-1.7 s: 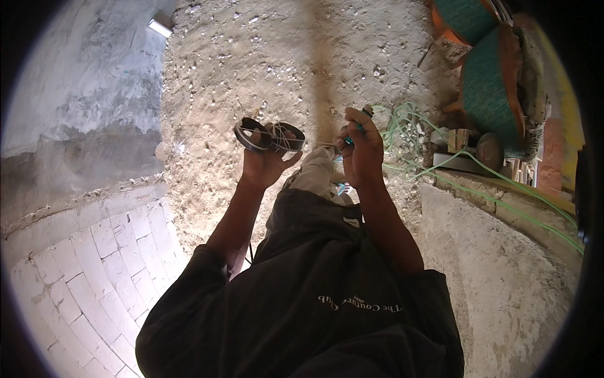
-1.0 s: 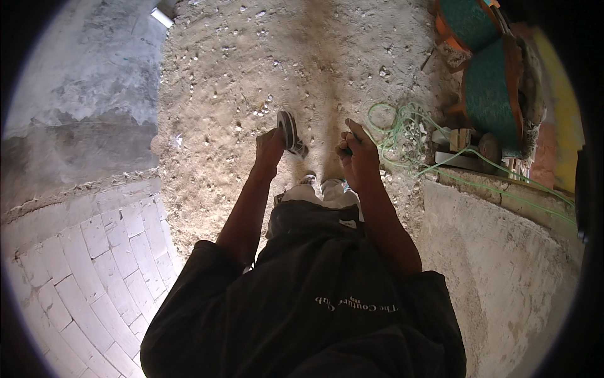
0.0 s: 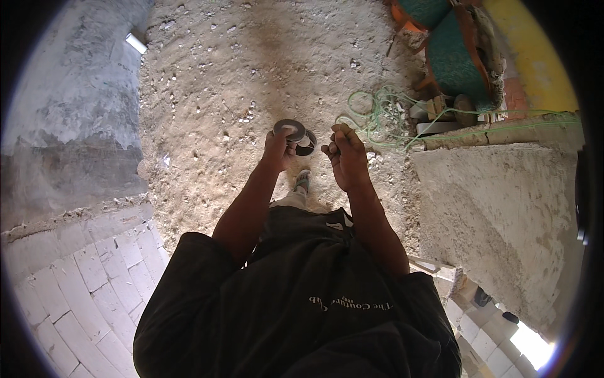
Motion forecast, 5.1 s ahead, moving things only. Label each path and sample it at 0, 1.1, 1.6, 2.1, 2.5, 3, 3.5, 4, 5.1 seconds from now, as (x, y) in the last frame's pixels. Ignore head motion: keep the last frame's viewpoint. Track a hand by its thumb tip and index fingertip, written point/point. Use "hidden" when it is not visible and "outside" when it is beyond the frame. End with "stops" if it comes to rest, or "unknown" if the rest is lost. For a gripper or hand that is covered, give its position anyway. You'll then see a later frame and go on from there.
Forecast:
black ring spools with white string: (295, 136) (363, 247) (414, 253) (402, 184) (433, 186) (405, 240) (361, 263) (414, 252) (425, 259)
teal lighter: hidden hidden hidden (390, 206) (437, 208) (466, 248) (461, 268) (475, 294) (492, 290)
left hand: (289, 126)/(292, 129) (337, 212)/(332, 209) (374, 209)/(376, 190) (400, 188)/(399, 195) (421, 179)/(426, 169) (379, 234)/(396, 229) (369, 262)/(368, 261) (421, 245)/(417, 249) (413, 274)/(434, 249)
right hand: (338, 133)/(334, 128) (415, 226)/(409, 218) (432, 243)/(426, 236) (378, 226)/(379, 215) (429, 226)/(426, 212) (461, 249)/(455, 243) (447, 274)/(444, 267) (466, 300)/(462, 288) (487, 298)/(481, 291)

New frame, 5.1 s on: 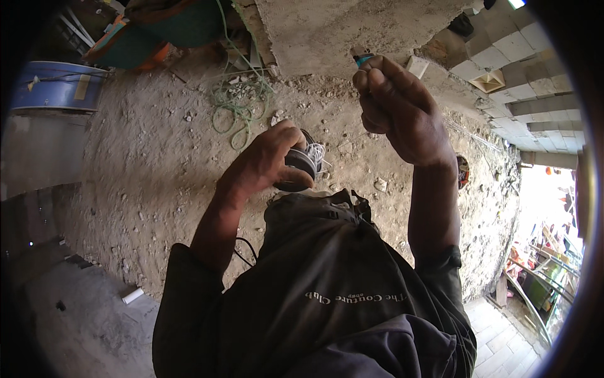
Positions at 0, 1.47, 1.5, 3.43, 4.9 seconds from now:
black ring spools with white string: (300, 164) (275, 164) (277, 164) (515, 253) (552, 261)
teal lighter: (362, 60) (378, 37) (377, 37) (556, 302) (566, 247)
left hand: (313, 188)/(296, 145) (285, 153)/(274, 150) (282, 156)/(272, 153) (401, 25)/(417, 25) (539, 192)/(539, 187)
right hand: (375, 73)/(359, 86) (388, 54)/(377, 54) (387, 54)/(377, 55) (550, 299)/(550, 300) (563, 249)/(563, 249)

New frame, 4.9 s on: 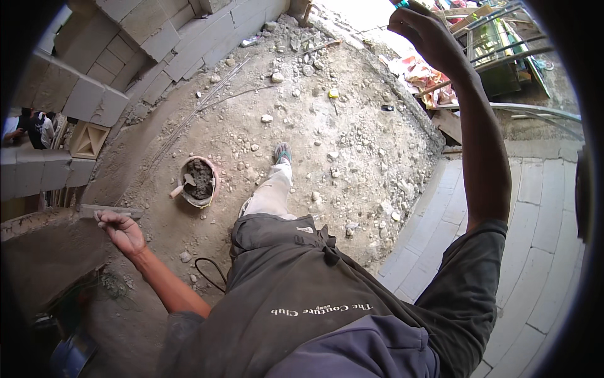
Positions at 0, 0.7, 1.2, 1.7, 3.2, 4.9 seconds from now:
black ring spools with white string: (387, 108) (260, 3) outside hidden outside (349, 5)
teal lighter: (402, 4) outside outside outside outside outside
left hand: (101, 221)/(100, 210) (214, 42)/(222, 41) (177, 75)/(194, 61) (165, 52)/(181, 52) outside (313, 9)/(312, 8)
right hand: (398, 24)/(400, 22) outside outside outside outside outside

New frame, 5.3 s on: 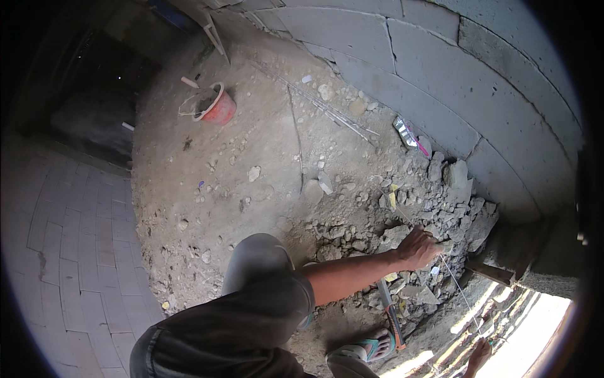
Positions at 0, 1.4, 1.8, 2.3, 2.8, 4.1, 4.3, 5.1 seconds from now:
left hand: (429, 253)/(430, 253) (456, 252)/(456, 248) (482, 234)/(482, 229) (489, 230)/(489, 225) (495, 228)/(495, 227) (483, 257)/(480, 254) (480, 255)/(478, 251) (477, 255)/(477, 256)
right hand: (481, 338)/(480, 349) (466, 290)/(467, 291) (507, 298)/(511, 296) (515, 285)/(521, 282) (514, 288)/(513, 293) (473, 297)/(482, 281) (468, 296)/(484, 281) (477, 295)/(485, 280)

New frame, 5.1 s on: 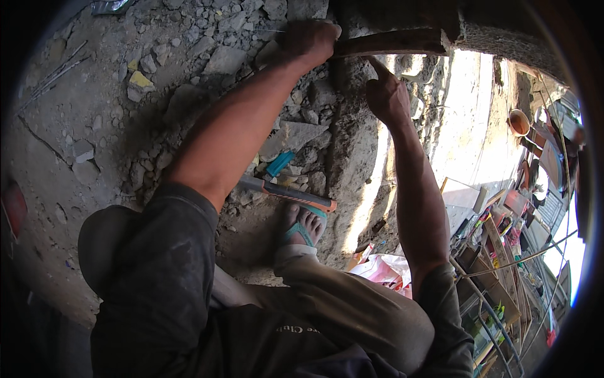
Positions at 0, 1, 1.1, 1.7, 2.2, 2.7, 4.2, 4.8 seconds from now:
short wooden stick: (391, 43) (391, 43) (391, 43) (391, 43) (391, 43) (391, 43) (391, 43) (228, 38)
left hand: (331, 37)/(331, 37) (316, 35)/(312, 32) (318, 37)/(315, 33) (330, 39)/(330, 40) (314, 42)/(323, 37) (309, 38)/(316, 38) (228, 44)/(199, 47) (191, 33)/(179, 44)
right hand: (374, 84)/(369, 59) (338, 88)/(334, 83) (339, 88)/(334, 83) (335, 96)/(331, 89) (339, 98)/(331, 87) (338, 102)/(331, 86) (315, 101)/(310, 78) (358, 61)/(355, 64)

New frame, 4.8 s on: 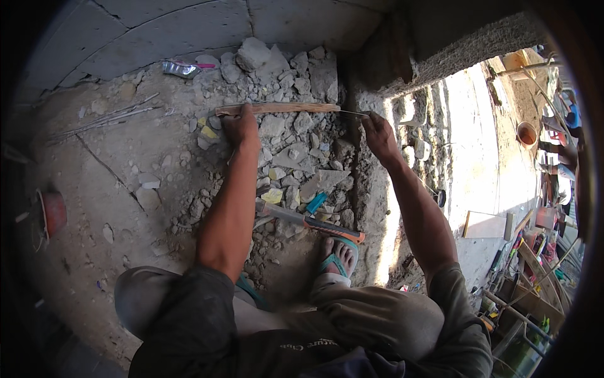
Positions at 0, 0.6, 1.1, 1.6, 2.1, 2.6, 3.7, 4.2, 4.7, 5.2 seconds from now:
short wooden stick: (277, 109) (265, 110) (255, 100) (249, 100) (253, 103) (328, 70) (368, 83) (380, 78) (388, 86) (363, 79)
left hand: (247, 103)/(236, 112) (251, 86)/(235, 80) (239, 84)/(229, 72) (218, 91)/(210, 86) (233, 84)/(231, 69) (312, 69)/(301, 48) (373, 85)/(366, 53) (377, 99)/(371, 76) (376, 109)/(370, 87) (366, 104)/(359, 86)
right hand: (364, 119)/(363, 122) (362, 86)/(363, 89) (392, 54)/(378, 68) (392, 106)/(392, 113) (371, 102)/(374, 106) (365, 175)/(368, 176) (368, 171)/(369, 173) (363, 169)/(365, 172) (363, 170)/(366, 170) (362, 166)/(361, 167)

